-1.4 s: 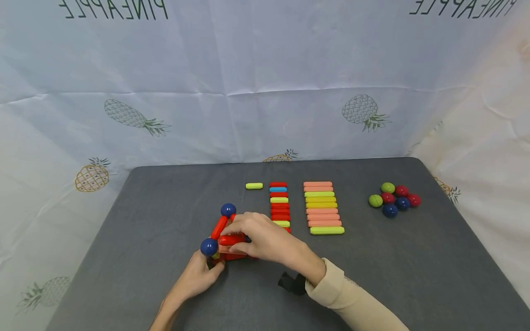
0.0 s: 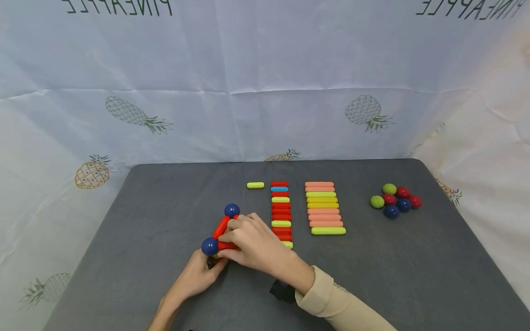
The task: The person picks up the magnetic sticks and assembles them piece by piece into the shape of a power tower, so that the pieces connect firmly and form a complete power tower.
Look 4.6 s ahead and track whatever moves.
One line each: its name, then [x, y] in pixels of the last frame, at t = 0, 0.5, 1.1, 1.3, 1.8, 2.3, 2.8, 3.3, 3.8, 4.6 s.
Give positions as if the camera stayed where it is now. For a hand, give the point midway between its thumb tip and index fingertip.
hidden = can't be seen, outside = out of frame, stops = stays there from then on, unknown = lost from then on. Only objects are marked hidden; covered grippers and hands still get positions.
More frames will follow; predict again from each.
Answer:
magnetic stick and ball tower: [220, 235] [232, 240] [236, 239] [238, 238] [239, 238] [239, 239] [241, 242] [240, 247] [242, 247] [235, 252]
short red magnetic stick: [228, 246] [232, 246] [235, 245] [238, 244] [238, 244] [239, 244] [241, 247] [242, 253] [243, 254] [245, 250]
short lime magnetic stick: [256, 185] [253, 185] [249, 195] [245, 188] [239, 196] [237, 199] [234, 201] [228, 211] [228, 211] [204, 236]
short lime magnetic stick: [287, 245] [287, 245] [287, 245] [287, 245] [287, 245] [287, 245] [287, 245] [287, 245] [281, 247] [274, 218]
left hand: [227, 261] [227, 259] [231, 258] [233, 256] [235, 256] [235, 257] [237, 260] [219, 248] [226, 238] [226, 251]
right hand: [217, 250] [245, 180] [246, 195] [239, 190] [234, 200] [231, 203] [232, 205] [270, 227] [281, 254] [269, 224]

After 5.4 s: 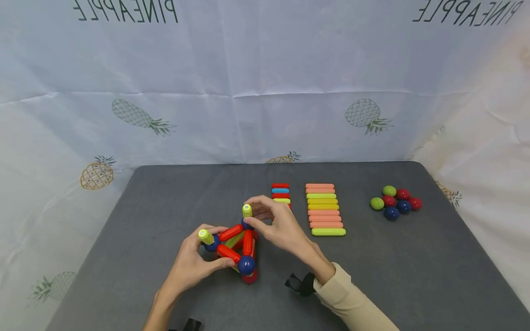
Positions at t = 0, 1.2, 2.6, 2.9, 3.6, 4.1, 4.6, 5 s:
short red magnetic stick: [248, 244] [249, 235] [253, 232] stops
short lime magnetic stick: [206, 237] [211, 249] [217, 246] stops
short lime magnetic stick: [248, 211] [236, 209] [242, 207] stops
short red magnetic stick: hidden [282, 244] [263, 242] stops
green magnetic ball: [377, 203] [377, 203] [377, 203] [377, 203] [377, 203] [373, 204] [368, 209] [352, 198]
right hand: [244, 217] [278, 248] [260, 246] [263, 243] [375, 198] [373, 205] [365, 209] [348, 200]

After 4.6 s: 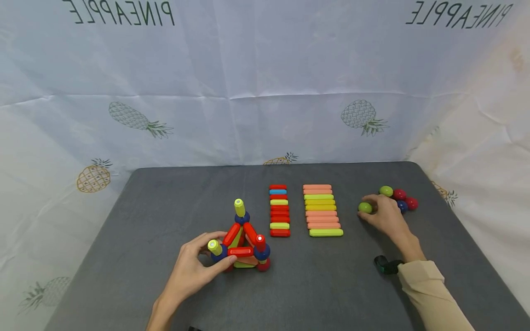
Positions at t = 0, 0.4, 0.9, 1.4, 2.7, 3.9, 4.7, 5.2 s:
magnetic stick and ball tower: [241, 244] [242, 244] [250, 250] [258, 254] [261, 257] [262, 266] [258, 270] [255, 270]
short red magnetic stick: [250, 233] [252, 233] [260, 239] [268, 242] [272, 246] [270, 253] [260, 256] [257, 255]
short lime magnetic stick: [215, 247] [216, 248] [225, 254] [234, 258] [237, 264] [244, 287] [250, 298] [253, 298]
short lime magnetic stick: [239, 208] [240, 208] [249, 213] hidden [259, 222] [249, 235] [235, 248] [232, 251]
short red magnetic stick: [261, 242] [262, 242] [272, 250] [281, 253] [285, 257] [288, 258] hidden hidden
green magnetic ball: [365, 209] [349, 197] [277, 198] [255, 206] [256, 209] [246, 221] [229, 237] [224, 240]
blue magnetic ball: [388, 213] [388, 213] [388, 213] [388, 213] [387, 213] [353, 206] [285, 241] [278, 240]
left hand: [231, 249] [232, 251] [241, 256] [249, 260] [251, 267] [251, 256] [245, 265] [242, 268]
right hand: [363, 209] [346, 200] [273, 203] [248, 210] [383, 198] [351, 210] [277, 249] [274, 245]

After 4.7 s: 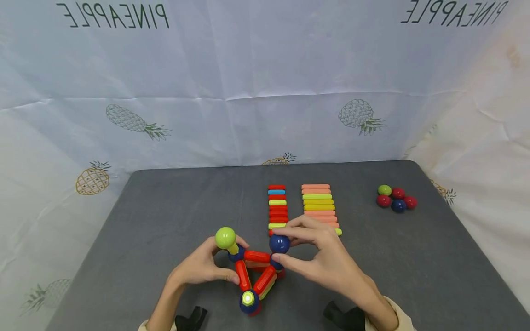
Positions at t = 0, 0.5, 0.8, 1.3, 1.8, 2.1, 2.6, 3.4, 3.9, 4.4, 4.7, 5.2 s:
magnetic stick and ball tower: [255, 271] [253, 271] [246, 263] [237, 251] [238, 249] [239, 248] stops
short red magnetic stick: [258, 257] [254, 256] [242, 249] [232, 237] stops
short lime magnetic stick: [248, 299] [250, 299] [254, 282] [256, 255] [257, 251] [258, 251] [260, 251] [266, 246] [265, 248] stops
short lime magnetic stick: [233, 249] [229, 252] [218, 253] [212, 249] [213, 248] [214, 248] [215, 249] [219, 250] stops
short red magnetic stick: hidden hidden [260, 237] [244, 218] stops
green magnetic ball: [225, 238] [221, 242] [208, 244] [202, 241] [203, 240] [203, 240] [205, 241] [210, 242] stops
blue magnetic ball: [280, 243] [273, 242] [257, 224] [240, 205] stops
red magnetic ball: [383, 200] [383, 200] [383, 200] [383, 200] [383, 199] [380, 201] [374, 199] [274, 223] [259, 237] stops
long lime magnetic stick: [338, 232] [338, 232] [338, 232] [338, 232] [338, 232] [338, 232] [338, 232] [338, 232] [338, 232] [338, 232] [338, 232] [319, 236]
left hand: [242, 266] [240, 269] [232, 266] [224, 256] [226, 254] [227, 254] [227, 254] [233, 255] [232, 256] [226, 254] [216, 252] [216, 253]
right hand: [273, 250] [270, 246] [311, 212] [381, 192] [385, 200] [384, 202] [374, 200] [275, 226] [257, 242] [287, 231] [320, 233] [320, 241]

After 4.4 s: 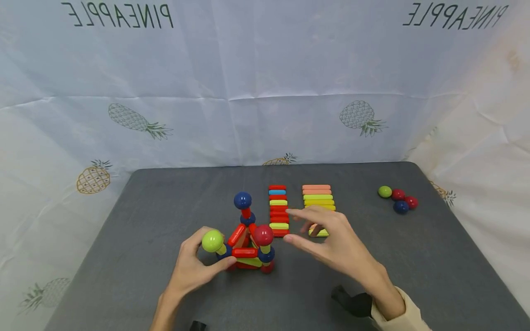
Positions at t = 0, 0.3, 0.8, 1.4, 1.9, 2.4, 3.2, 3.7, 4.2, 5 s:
magnetic stick and ball tower: [244, 246] [245, 247] [245, 246] [245, 247] [244, 247] [244, 248] [243, 250] [240, 251] [239, 251] [235, 241]
short lime magnetic stick: [265, 249] [265, 249] [266, 249] [265, 249] [265, 249] [265, 249] hidden hidden hidden [248, 254]
short lime magnetic stick: [222, 249] [222, 249] [222, 248] [222, 247] [222, 247] [222, 247] [221, 246] [222, 246] [223, 246] [210, 235]
green magnetic ball: [213, 241] [212, 241] [213, 238] [213, 236] [214, 236] [213, 236] [215, 234] [216, 234] [216, 235] [205, 222]
red magnetic ball: [263, 235] [264, 236] [263, 235] [264, 235] [263, 235] [262, 235] [261, 236] [258, 237] [253, 238] [245, 240]
long lime magnetic stick: [322, 233] [322, 233] [321, 234] [322, 239] [287, 204] [235, 209] [242, 242] [242, 241] [242, 244] [225, 238]
left hand: [227, 253] [217, 251] [218, 252] [218, 251] [219, 250] [220, 250] [219, 250] [219, 250] [220, 251] [213, 243]
right hand: [289, 231] [322, 233] [321, 241] [318, 244] [285, 208] [231, 212] [236, 246] [232, 247] [231, 248] [278, 213]

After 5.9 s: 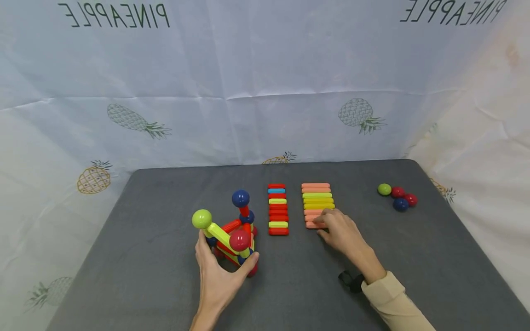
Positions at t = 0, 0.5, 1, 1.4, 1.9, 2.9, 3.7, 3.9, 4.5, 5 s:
magnetic stick and ball tower: [232, 238] [231, 250] [237, 257] [239, 260] [236, 256] [234, 255] [238, 253] [234, 251] [225, 241] [225, 241]
short red magnetic stick: [232, 226] [232, 236] [244, 246] hidden hidden hidden [247, 243] [246, 238] [238, 244] [237, 246]
short lime magnetic stick: [244, 253] [226, 272] [220, 279] [218, 269] [217, 268] [216, 267] [216, 268] [210, 260] hidden hidden
short lime magnetic stick: [207, 233] hidden hidden hidden hidden hidden [239, 225] [240, 223] stops
short red magnetic stick: [244, 211] [250, 230] hidden hidden hidden hidden [263, 260] [257, 262] [229, 262] hidden
green magnetic ball: [202, 219] [202, 220] [223, 218] [228, 215] [235, 212] [234, 212] [234, 213] [236, 211] stops
blue magnetic ball: [240, 199] [245, 217] [259, 240] [259, 242] [259, 245] hidden [260, 246] [253, 250] [222, 250] [220, 253]
red magnetic ball: [239, 240] [220, 261] [213, 268] [210, 257] [211, 256] [208, 255] [208, 255] [203, 247] [194, 219] [195, 218]
long lime magnetic stick: [221, 234] [212, 241] [223, 248] [225, 247] [226, 241] [228, 236] [228, 238] [225, 236] [220, 223] [221, 224]
long pink magnetic stick: [316, 225] [314, 229] [284, 199] [230, 227] [237, 252] [237, 257] [238, 259] [231, 256] [207, 236] [207, 236]
left hand: [225, 241] [223, 249] [226, 258] [225, 256] [223, 254] [211, 257] [226, 265] [221, 262] [197, 240] [219, 245]
right hand: [318, 231] [310, 234] [280, 204] [229, 230] [233, 258] [229, 265] [249, 224] [270, 215] [311, 220] [315, 226]

